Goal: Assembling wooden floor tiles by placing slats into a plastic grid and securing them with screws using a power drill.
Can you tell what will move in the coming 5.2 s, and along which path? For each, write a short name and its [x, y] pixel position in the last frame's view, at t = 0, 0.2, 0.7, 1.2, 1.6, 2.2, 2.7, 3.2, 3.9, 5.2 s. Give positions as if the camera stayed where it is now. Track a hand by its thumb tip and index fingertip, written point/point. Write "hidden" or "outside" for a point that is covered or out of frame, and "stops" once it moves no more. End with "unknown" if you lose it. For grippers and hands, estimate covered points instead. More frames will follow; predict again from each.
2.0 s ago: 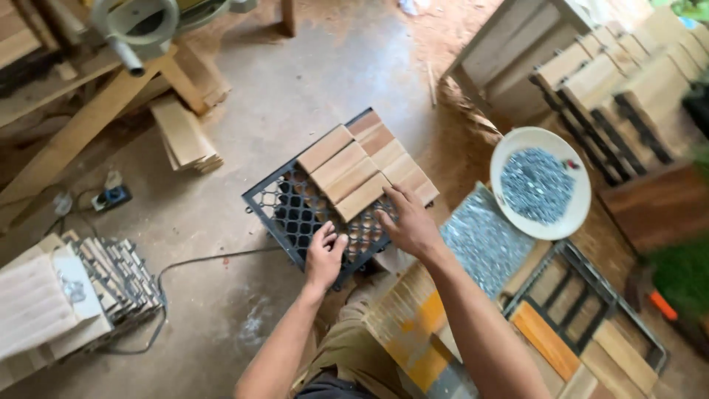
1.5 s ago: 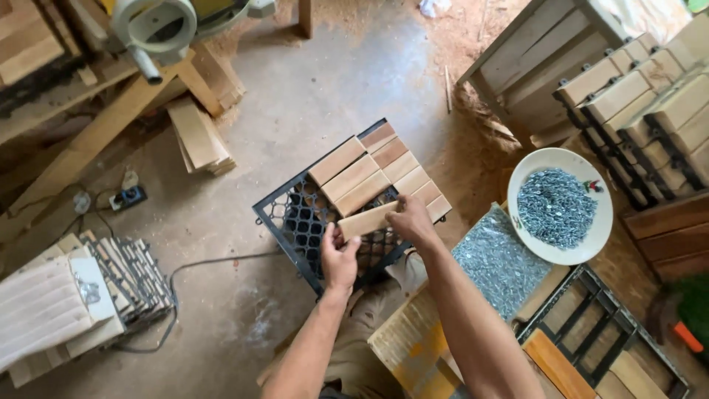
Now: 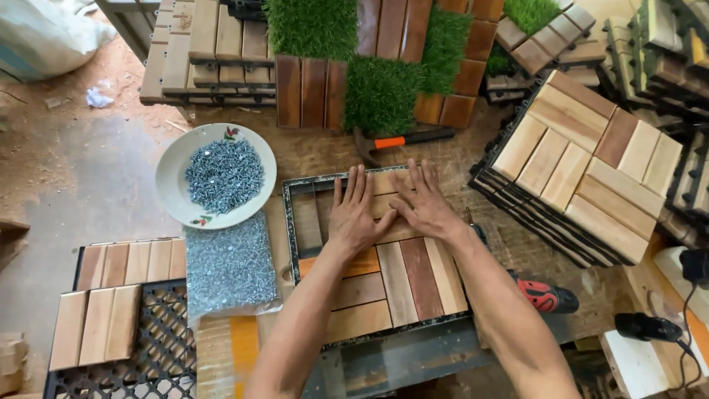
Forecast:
light wooden slat: [123, 323] [123, 323] [123, 323] [123, 323] [124, 315] [146, 288] [296, 237] [296, 217] [304, 226] [297, 223]
left hand: [396, 212]/[371, 176] [391, 212]/[372, 177] [291, 343]/[260, 309] [156, 345]/[120, 359] [145, 327]/[138, 339] [167, 315]/[152, 302] [301, 276]/[302, 258] [304, 292]/[298, 274] [338, 288]/[305, 257] [157, 332]/[99, 360]
right hand: [391, 206]/[387, 176] [389, 202]/[388, 173] [340, 282]/[340, 248] [143, 336]/[127, 307] [135, 326]/[135, 295] [148, 268]/[142, 232] [301, 241]/[307, 198] [289, 233]/[310, 215] [290, 197]/[297, 176] [100, 335]/[86, 292]

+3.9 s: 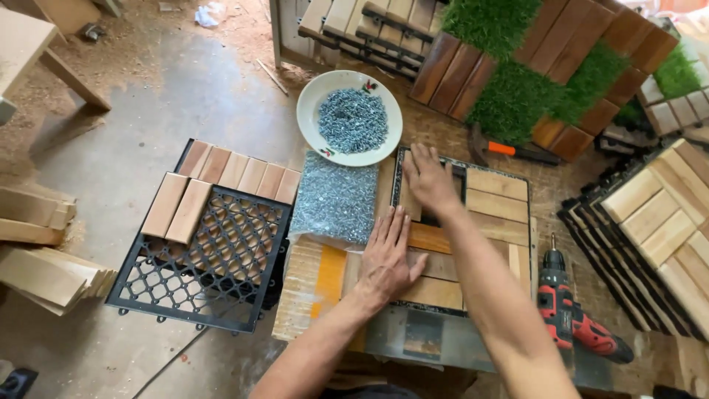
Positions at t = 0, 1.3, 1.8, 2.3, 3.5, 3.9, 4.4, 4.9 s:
light wooden slat: [188, 211] [183, 208] [210, 217] [384, 225] [426, 188] [433, 192] stops
light wooden slat: [165, 204] [165, 204] [165, 204] [165, 204] [165, 204] [165, 204] [166, 203] [210, 208]
left hand: [428, 255]/[409, 217] [235, 235]/[179, 239] [211, 250]/[201, 240] [370, 220]/[352, 193] [427, 198]/[437, 179] [374, 287]/[379, 268] [183, 233]/[151, 226] [218, 234]/[197, 227]
right hand: [405, 161]/[412, 145] [194, 217]/[190, 176] [233, 200]/[225, 194] [394, 257]/[394, 226] [415, 239]/[434, 205] [401, 278]/[416, 245] [217, 223]/[205, 202] [204, 202]/[221, 177]

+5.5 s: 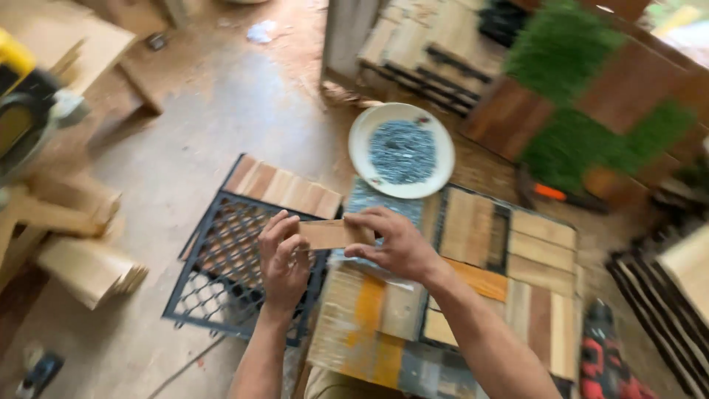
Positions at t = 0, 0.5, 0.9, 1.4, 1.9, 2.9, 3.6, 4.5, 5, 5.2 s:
light wooden slat: [335, 234] [505, 234] [483, 229] [484, 234] [489, 243] stops
left hand: [305, 237]/[307, 239] [498, 227]/[507, 211] [503, 233]/[505, 209] [504, 256]/[502, 218] [492, 258]/[467, 203] [487, 372]/[494, 300] [462, 392]/[457, 328] [492, 311]/[479, 261] [517, 263]/[496, 220] [487, 235]/[473, 195]
right hand: [346, 249]/[343, 216] [493, 259]/[499, 254] [479, 271]/[501, 254] [475, 309]/[505, 278] [525, 259]/[571, 244] [494, 361]/[518, 311] [545, 266]/[564, 236] [514, 285]/[533, 259] [535, 269]/[565, 251] [543, 263]/[575, 252]

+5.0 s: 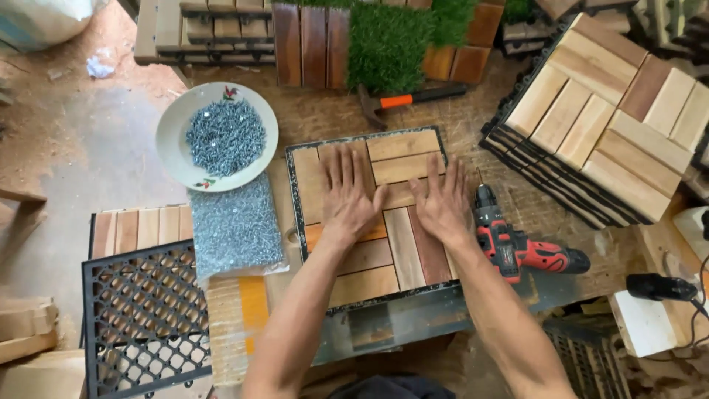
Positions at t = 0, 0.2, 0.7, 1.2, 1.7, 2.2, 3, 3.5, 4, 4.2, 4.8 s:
left hand: [389, 187]/[357, 153] [350, 174]/[319, 140] [375, 167]/[345, 136] [379, 174]/[356, 144] [386, 191]/[361, 159] [395, 202]/[361, 174] [388, 200]/[358, 172] [394, 212]/[365, 182] [400, 355]/[386, 309] [298, 367]/[290, 353] [201, 348]/[206, 348]
right hand: [408, 184]/[431, 153] [416, 174]/[447, 148] [406, 164]/[427, 134] [400, 160]/[413, 137] [398, 165]/[415, 139] [401, 165]/[408, 137] [400, 166]/[405, 133] [399, 224]/[403, 193] [390, 321]/[409, 279] [342, 349]/[340, 307] [224, 378]/[183, 372]

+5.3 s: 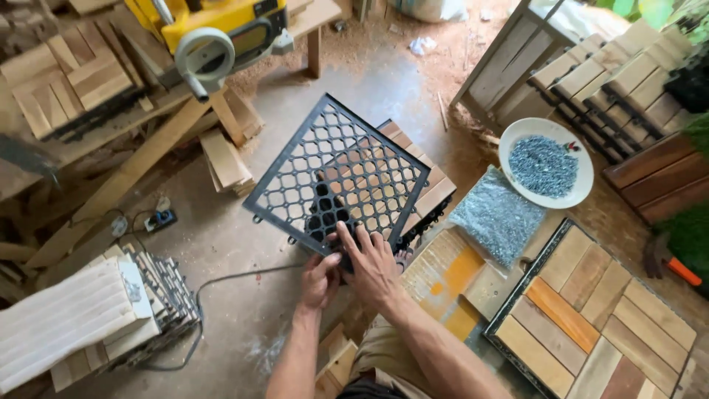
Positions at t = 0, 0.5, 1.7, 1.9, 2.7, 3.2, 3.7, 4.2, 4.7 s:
black plastic grid: [338, 180] [494, 195] [592, 334] [605, 338] [615, 338] [623, 338] [608, 326] [605, 331] [587, 332]
left hand: [340, 253]/[335, 241] [402, 265]/[398, 221] [566, 259]/[571, 239] [567, 259]/[571, 237] [518, 376]/[556, 333] [537, 389]/[584, 338] [614, 383]/[625, 311] [612, 384]/[618, 314] [607, 288]/[587, 239]
right hand: [345, 270]/[341, 223] [548, 298]/[526, 286] outside outside outside outside outside [690, 338]/outside [656, 317]/[680, 308]

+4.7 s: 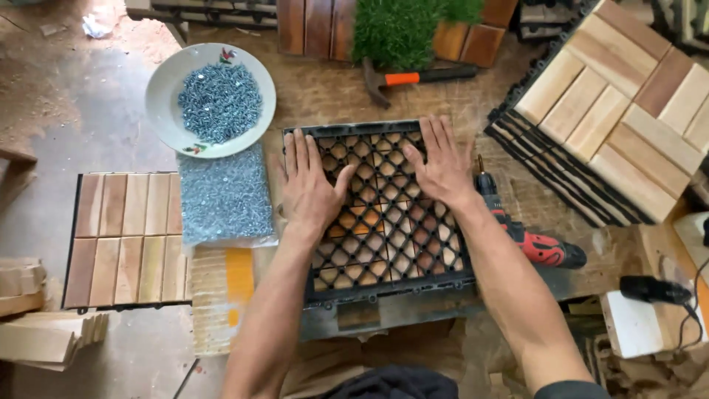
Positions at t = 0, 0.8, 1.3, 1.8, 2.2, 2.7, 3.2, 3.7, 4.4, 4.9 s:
left hand: [354, 166]/[311, 136] [371, 150]/[346, 122] [369, 133]/[346, 132] [362, 123]/[346, 132] [368, 126]/[347, 129] [338, 127]/[321, 130] [348, 124]/[342, 132] [346, 127]/[339, 128] [346, 128]/[327, 127] [332, 131]/[326, 130]
right hand: [406, 148]/[420, 118] [402, 128]/[415, 116] [379, 123]/[393, 126] [407, 125]/[414, 126] [405, 121]/[420, 120] [404, 126]/[419, 125] [399, 121]/[402, 125] [358, 125]/[368, 123] [357, 128]/[374, 125] [357, 123]/[365, 127]

